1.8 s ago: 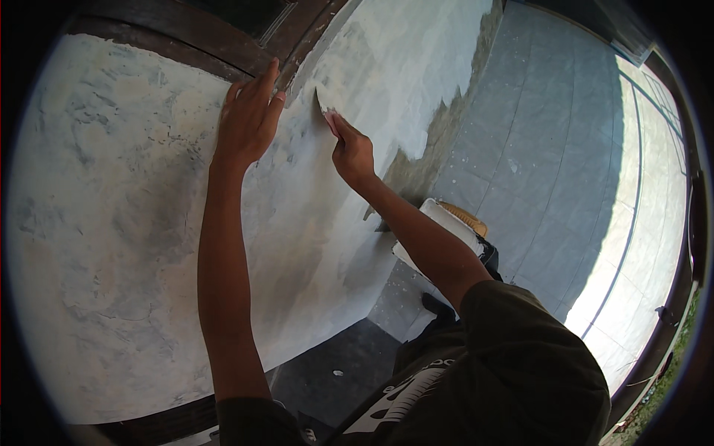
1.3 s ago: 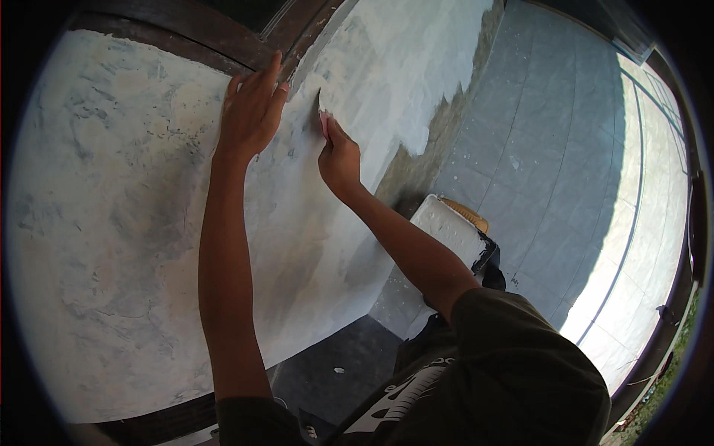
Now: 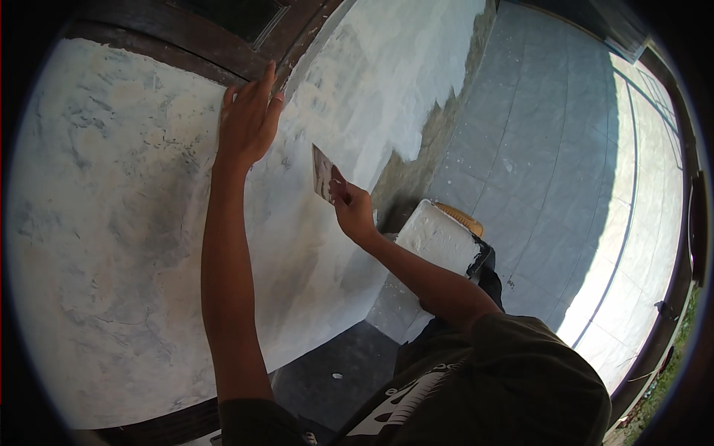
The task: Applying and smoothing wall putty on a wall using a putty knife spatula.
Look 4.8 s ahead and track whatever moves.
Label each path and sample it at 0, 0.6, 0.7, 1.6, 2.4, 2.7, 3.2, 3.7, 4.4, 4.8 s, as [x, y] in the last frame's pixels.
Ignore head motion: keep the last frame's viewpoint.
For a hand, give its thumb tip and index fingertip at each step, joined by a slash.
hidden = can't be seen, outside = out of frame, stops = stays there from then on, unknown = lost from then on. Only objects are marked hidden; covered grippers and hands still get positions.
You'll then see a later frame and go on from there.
flat metal putty knife with pink grip: [325, 175] [356, 236] [353, 182] [337, 126] [379, 183] [361, 133] [316, 116] [319, 178] [294, 154] [335, 129]
left hand: [272, 99]/[266, 67] [264, 98]/[259, 66] [259, 110]/[253, 77] [238, 156]/[231, 110] [272, 236]/[265, 186] [275, 205]/[269, 166] [259, 228]/[255, 183] [248, 218]/[246, 167] [239, 221]/[232, 163] [245, 239]/[236, 180]
right hand: [333, 198]/[326, 179] [371, 250]/[362, 237] [366, 198]/[361, 183] [337, 154]/[336, 131] [392, 202]/[391, 191] [372, 152]/[369, 136] [328, 141]/[320, 110] [331, 201]/[324, 184] [311, 179]/[299, 150] [350, 149]/[346, 131]

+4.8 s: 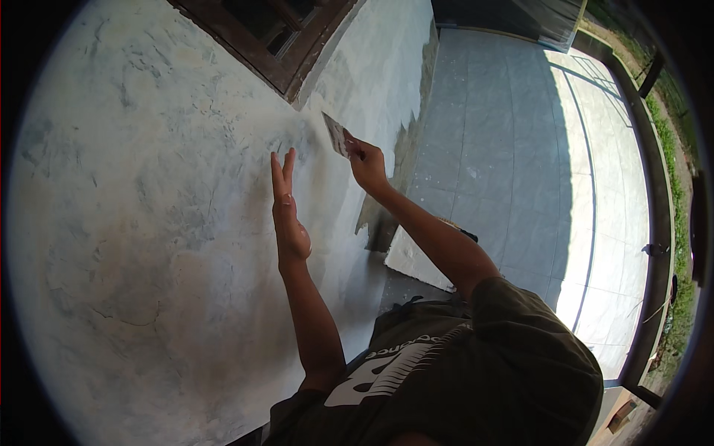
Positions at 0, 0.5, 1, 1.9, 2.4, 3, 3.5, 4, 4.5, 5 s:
flat metal putty knife with pink grip: [337, 135] [325, 110] [299, 164] [352, 156] [319, 106] [344, 89] [341, 189] [310, 131] [346, 122] [337, 211]
left hand: [289, 198]/[275, 152] [292, 218]/[277, 177] [305, 206]/[292, 162] [299, 218]/[287, 179] [302, 226]/[287, 189] [300, 236]/[284, 198] [307, 212]/[295, 175] [300, 209]/[286, 172] [299, 220]/[283, 181] [302, 221]/[285, 182]
right hand: [351, 151]/[346, 137] [336, 125]/[328, 108] [325, 183]/[311, 166] [360, 173]/[356, 157] [327, 125]/[321, 104] [351, 102]/[346, 95] [355, 195]/[348, 183] [325, 152]/[317, 133] [355, 132]/[353, 121] [358, 223]/[345, 208]

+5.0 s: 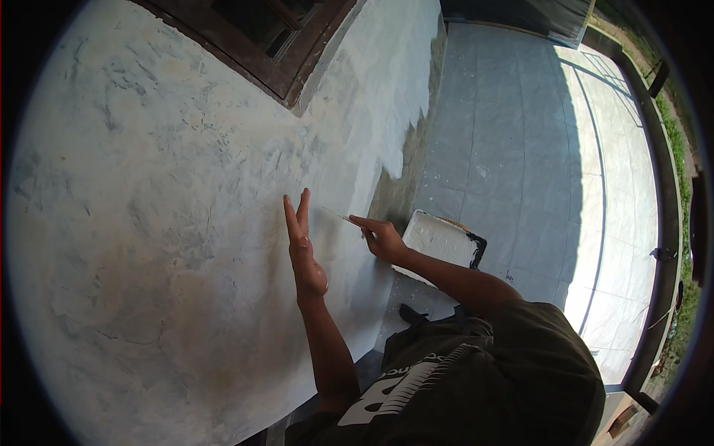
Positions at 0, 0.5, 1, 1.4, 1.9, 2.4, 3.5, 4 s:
flat metal putty knife with pink grip: [343, 217] [337, 110] [334, 108] [344, 197] [301, 187] [291, 183] [307, 181] [318, 153]
right hand: [364, 230]/[350, 215] [351, 128]/[344, 109] [347, 130]/[340, 114] [361, 217]/[353, 200] [325, 207]/[313, 190] [315, 203]/[297, 180] [319, 203]/[311, 179] [332, 177]/[325, 157]

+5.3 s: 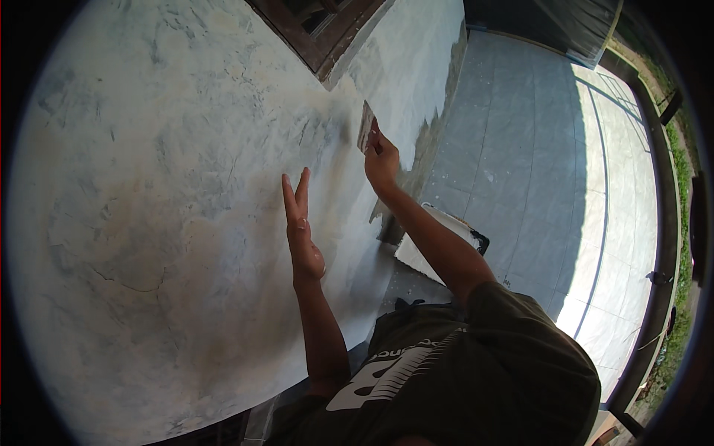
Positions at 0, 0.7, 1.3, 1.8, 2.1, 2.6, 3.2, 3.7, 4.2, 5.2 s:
flat metal putty knife with pink grip: [367, 127] [332, 149] [330, 204] [330, 217] [378, 112] [317, 198] [332, 226] [367, 85] [329, 226] [345, 110]
left hand: [301, 217]/[284, 172] [290, 227]/[270, 177] [289, 226]/[270, 175] [279, 232]/[258, 183] [285, 229]/[266, 182] unknown
right hand: [368, 146]/[370, 130] [348, 168]/[339, 149] [351, 212]/[337, 197] [348, 225]/[338, 210] [385, 120]/[383, 111] [344, 210]/[322, 197] [358, 231]/[339, 221] [374, 101]/[372, 86] [358, 230]/[339, 221] [360, 127]/[353, 109]

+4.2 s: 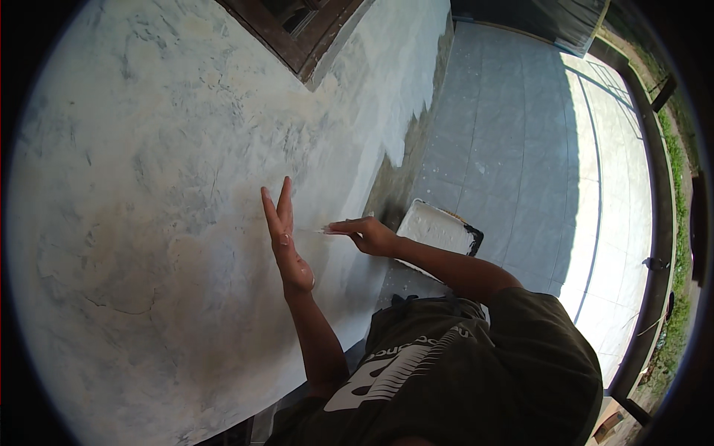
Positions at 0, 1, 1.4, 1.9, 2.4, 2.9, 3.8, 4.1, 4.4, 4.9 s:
flat metal putty knife with pink grip: [319, 231] [329, 110] [365, 219] [302, 83] [326, 178] [321, 119] [324, 143] [350, 175] [303, 173] [363, 112]
left hand: [283, 233]/[262, 185] [276, 249]/[253, 204] [278, 247]/[255, 203] unknown
right hand: [348, 233]/[329, 225] [345, 128]/[337, 110] [378, 228]/[360, 221] [327, 98]/[314, 80] [347, 183]/[328, 174] [326, 149]/[326, 123] [343, 162]/[330, 144] [359, 190]/[353, 176] [321, 192]/[309, 175] [369, 133]/[367, 119]

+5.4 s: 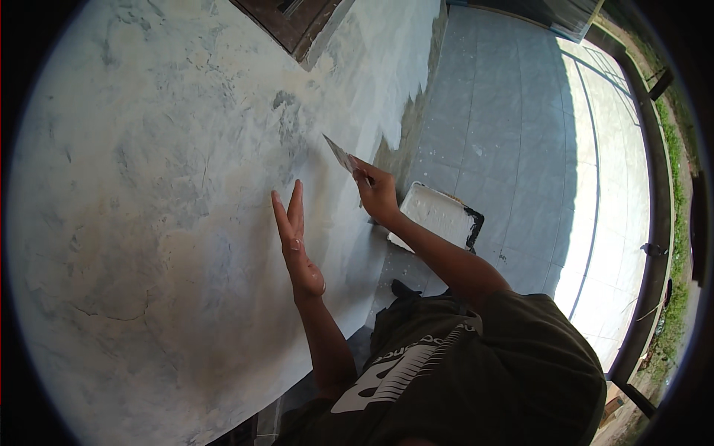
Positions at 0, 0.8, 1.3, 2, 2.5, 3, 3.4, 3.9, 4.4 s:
flat metal putty knife with pink grip: [341, 156] [333, 112] [354, 189] [355, 159] [303, 190] [284, 161] [350, 170] [328, 96] [329, 101]
left hand: [295, 237]/[275, 188] [297, 256]/[280, 200] [300, 254]/[282, 204] [305, 242]/[289, 188] [297, 249]/[281, 199] [298, 249]/[279, 189] [291, 254]/[271, 191] [287, 261]/[267, 207] [277, 245]/[262, 186]
right hand: [354, 173]/[347, 156] [350, 142]/[339, 119] [366, 200]/[354, 188] [363, 176]/[359, 159] [335, 200]/[319, 186] [295, 199]/[287, 171] [360, 185]/[357, 167] [336, 119]/[334, 96] [329, 139]/[331, 116]

